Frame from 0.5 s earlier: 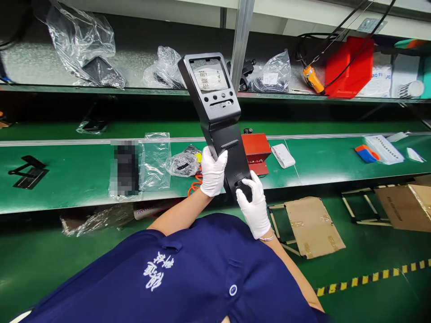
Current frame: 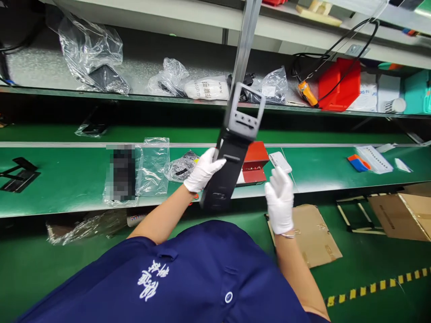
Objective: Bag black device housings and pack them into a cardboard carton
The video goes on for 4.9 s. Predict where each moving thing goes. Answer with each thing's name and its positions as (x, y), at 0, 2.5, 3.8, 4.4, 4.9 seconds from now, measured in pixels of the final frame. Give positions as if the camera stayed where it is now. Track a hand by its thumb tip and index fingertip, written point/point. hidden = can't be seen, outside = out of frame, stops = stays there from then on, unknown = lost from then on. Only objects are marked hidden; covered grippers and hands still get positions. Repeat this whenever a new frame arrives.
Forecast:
black device housing: (232, 150) (296, 199) (285, 201) (276, 205) (271, 206)
left hand: (228, 159)/(224, 156) (235, 171)/(237, 173) (220, 170)/(217, 163) (210, 188)/(208, 168) (210, 188)/(209, 168)
right hand: (267, 184)/(279, 167) (357, 213)/(348, 210) unknown

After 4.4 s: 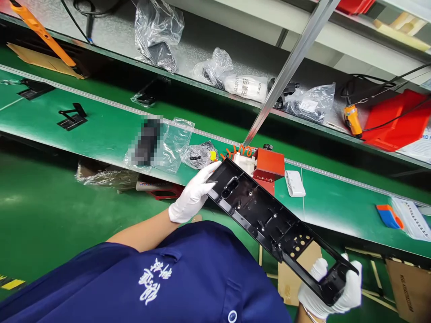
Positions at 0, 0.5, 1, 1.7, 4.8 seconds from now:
clear plastic bag: (176, 144) (176, 144) (176, 144) (176, 144) (186, 152)
left hand: (217, 183)/(221, 163) (216, 182)/(222, 163) (212, 179)/(217, 162) (218, 182)/(225, 168) (174, 150)/(172, 148)
right hand: (311, 260)/(347, 275) (313, 259)/(348, 269) (313, 259)/(346, 272) (322, 269)/(352, 281) unknown

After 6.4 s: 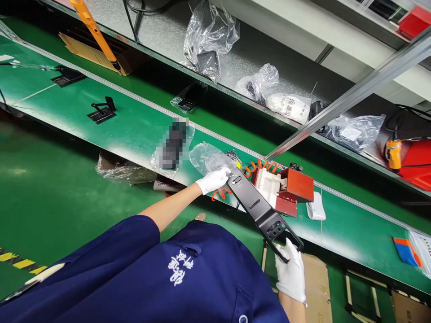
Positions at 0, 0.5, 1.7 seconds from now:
clear plastic bag: (210, 161) (221, 171) hidden
left hand: (227, 178)/(230, 173) (248, 191)/(252, 187) (250, 189)/(254, 187)

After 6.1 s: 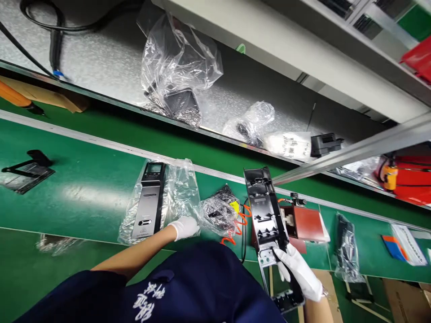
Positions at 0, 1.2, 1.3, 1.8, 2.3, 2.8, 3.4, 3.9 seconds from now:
black device housing: (271, 235) (302, 275) (302, 271) (308, 264) (314, 281) (326, 289) (322, 278) (322, 281)
clear plastic bag: (182, 193) (247, 282) stops
left hand: (198, 230)/(192, 234) (268, 229)/(262, 203) (267, 227)/(261, 202) (272, 216)/(265, 199) (261, 205)/(254, 200) (271, 209)/(264, 208) (264, 261)/(246, 251) (255, 266)/(242, 262)
right hand: (274, 246)/(273, 254) (312, 289)/(292, 257) (311, 287)/(292, 258) (323, 286)/(300, 264) (356, 303)/(330, 290) (355, 302)/(333, 296) (380, 298)/(351, 267) (387, 300)/(358, 271)

